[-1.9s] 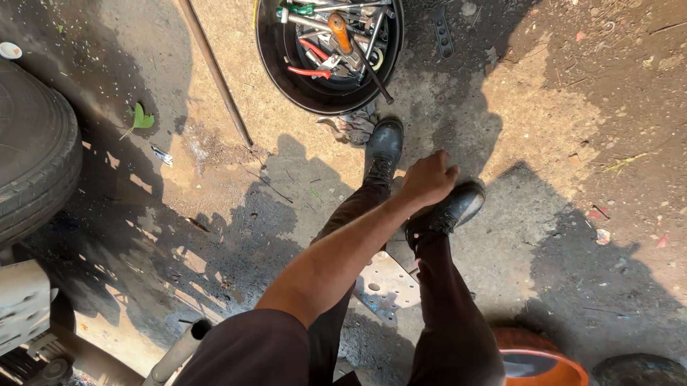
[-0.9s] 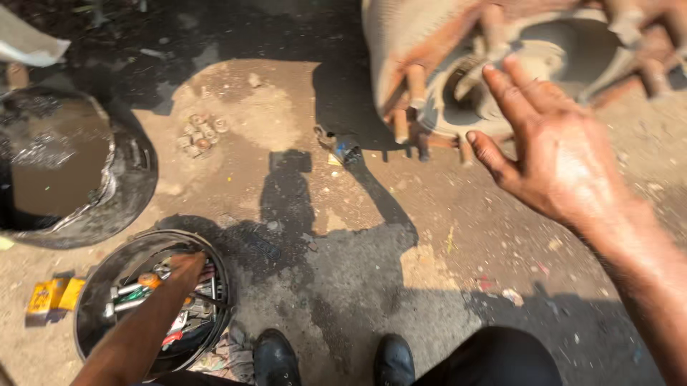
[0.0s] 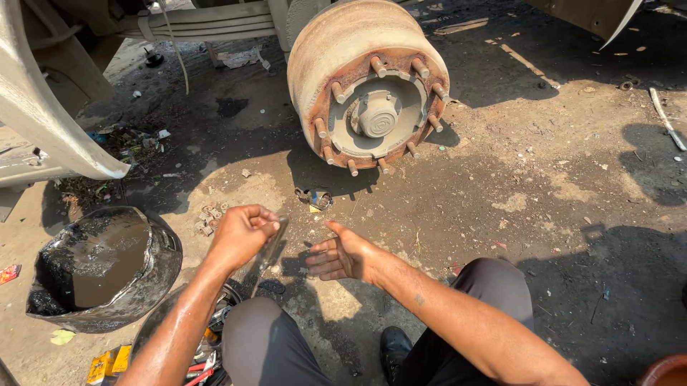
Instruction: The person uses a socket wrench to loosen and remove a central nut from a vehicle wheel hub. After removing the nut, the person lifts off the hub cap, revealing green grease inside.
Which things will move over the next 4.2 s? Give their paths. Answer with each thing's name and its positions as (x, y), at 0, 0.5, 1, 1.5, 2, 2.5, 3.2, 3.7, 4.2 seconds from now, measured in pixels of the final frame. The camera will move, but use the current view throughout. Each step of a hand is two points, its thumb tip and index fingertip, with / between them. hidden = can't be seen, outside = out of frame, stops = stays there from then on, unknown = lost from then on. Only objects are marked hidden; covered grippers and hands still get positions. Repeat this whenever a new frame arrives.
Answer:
metal socket wrench: (268, 253) (397, 223) (402, 225) (387, 195) (384, 140) (382, 138) stops
left hand: (273, 230)/(275, 227) (399, 216)/(400, 209) (404, 228)/(404, 222) (370, 187)/(379, 203) (383, 154)/(393, 154) (381, 157)/(387, 148) (382, 147)/(392, 162) (392, 153)/(399, 161) (385, 148)/(398, 159)
right hand: (335, 217)/(318, 245) (402, 193)/(388, 203) (407, 206)/(400, 206) (391, 202)/(386, 202) (387, 161)/(380, 173) (393, 156)/(382, 161) (381, 158)/(376, 165) (384, 167)/(379, 168) (386, 159)/(379, 169)

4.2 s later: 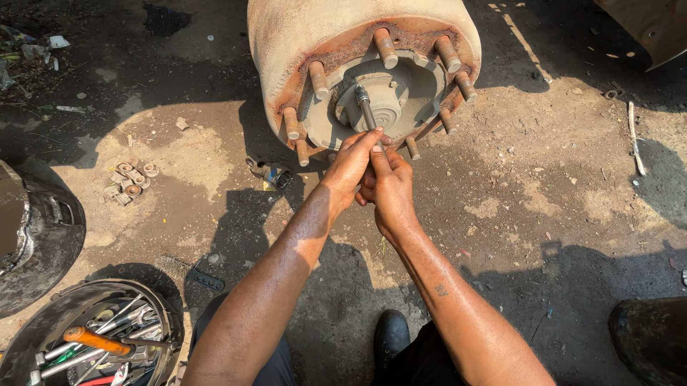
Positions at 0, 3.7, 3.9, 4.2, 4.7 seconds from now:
metal socket wrench: (369, 118) hidden (394, 249) (312, 205) (301, 184)
left hand: (376, 131)/(387, 144) (219, 378)/(221, 374) (195, 307)/(202, 296) (286, 166)/(305, 172) (287, 134)/(298, 158)

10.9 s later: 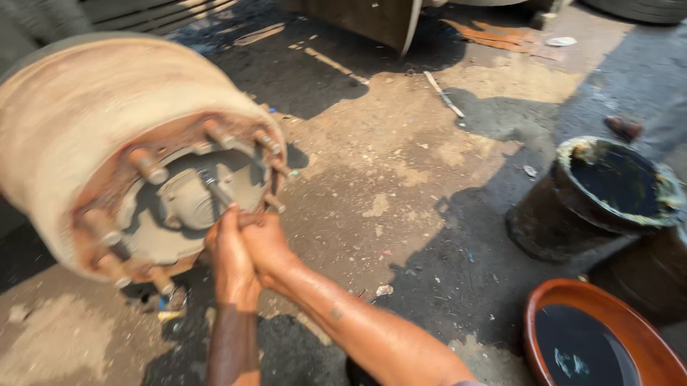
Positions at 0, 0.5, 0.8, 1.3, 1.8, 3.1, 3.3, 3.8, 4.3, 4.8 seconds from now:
metal socket wrench: (220, 193) (241, 183) (252, 190) (258, 191) (257, 191) (257, 191) (258, 191) (268, 198) (272, 226) (271, 218)
left hand: (230, 201)/(250, 206) (243, 204)/(273, 191) (255, 209)/(271, 199) (268, 203)/(281, 206) (271, 203)/(278, 198) (278, 202)/(282, 210) (255, 206)/(277, 196) (268, 213)/(283, 211) (265, 228)/(274, 231) (271, 231)/(265, 225)
right hand: (230, 218)/(220, 225) (252, 210)/(262, 214) (263, 209)/(269, 220) (278, 203)/(275, 217) (278, 206)/(275, 217) (278, 205)/(272, 215) (270, 209)/(273, 222) (275, 214)/(285, 222) (276, 241)/(268, 234) (274, 232)/(261, 234)

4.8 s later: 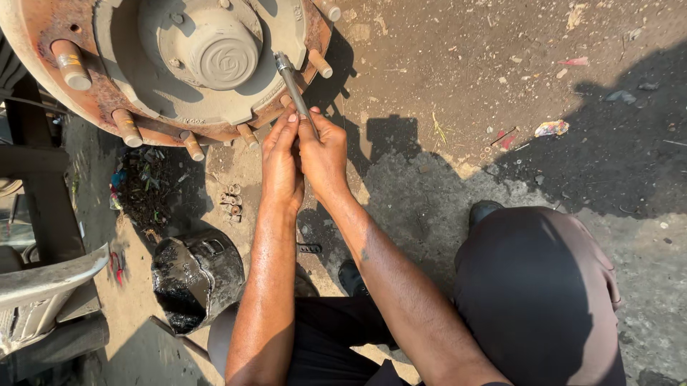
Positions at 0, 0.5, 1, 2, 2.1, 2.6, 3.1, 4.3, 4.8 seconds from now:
metal socket wrench: (296, 94) (269, 102) (276, 95) (291, 81) (287, 79) (274, 71) (268, 73) (249, 94) (256, 105)
left hand: (292, 118)/(299, 102) (275, 116)/(283, 104) (318, 106)/(328, 120) (299, 75)/(313, 59) (296, 78)/(295, 60) (300, 74)/(313, 67) (295, 82)/(298, 69) (252, 107)/(288, 105) (252, 121)/(284, 126)
right hand: (301, 116)/(289, 119) (282, 125)/(272, 134) (305, 101)/(311, 119) (288, 89)/(283, 98) (300, 88)/(293, 98) (294, 89)/(286, 98) (283, 94)/(276, 101) (279, 118)/(280, 127) (290, 111)/(288, 124)

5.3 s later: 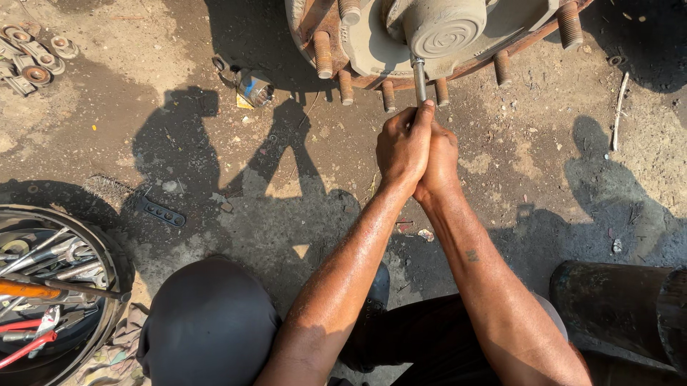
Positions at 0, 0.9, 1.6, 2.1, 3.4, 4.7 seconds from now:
metal socket wrench: (420, 83) (422, 66) (448, 136) (533, 49) (511, 24) (534, 56)
left hand: (429, 103)/(429, 119) (394, 94)/(419, 93) (440, 104)/(447, 111) (511, 51)/(506, 39) (499, 52)/(496, 67) (537, 66)/(533, 61)
right hand: (425, 120)/(413, 130) (411, 117)/(440, 86) (449, 172)/(448, 158) (527, 90)/(505, 92) (485, 91)/(501, 94) (533, 127)/(494, 122)

